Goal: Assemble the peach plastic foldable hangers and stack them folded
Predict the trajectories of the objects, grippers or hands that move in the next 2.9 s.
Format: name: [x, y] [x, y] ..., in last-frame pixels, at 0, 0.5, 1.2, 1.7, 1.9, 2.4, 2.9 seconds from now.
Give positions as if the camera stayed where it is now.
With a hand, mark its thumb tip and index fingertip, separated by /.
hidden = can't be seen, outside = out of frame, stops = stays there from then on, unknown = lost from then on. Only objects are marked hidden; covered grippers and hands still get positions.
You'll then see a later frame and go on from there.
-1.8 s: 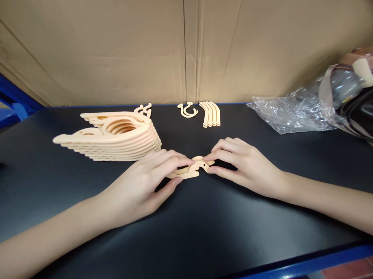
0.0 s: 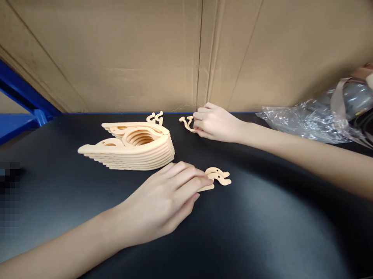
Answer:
peach plastic hanger hook: [188, 128] [226, 154] [248, 198] stops
pair of curved peach plastic strips: [228, 122] [228, 122] [228, 122] [228, 122] [230, 122] [230, 123] [238, 120]
right hand: [196, 127]/[201, 130] [236, 155]/[240, 159] [262, 198]/[264, 199] [230, 129]/[226, 127] [234, 130]/[230, 127] [232, 128]/[229, 126] [237, 123]/[238, 117]

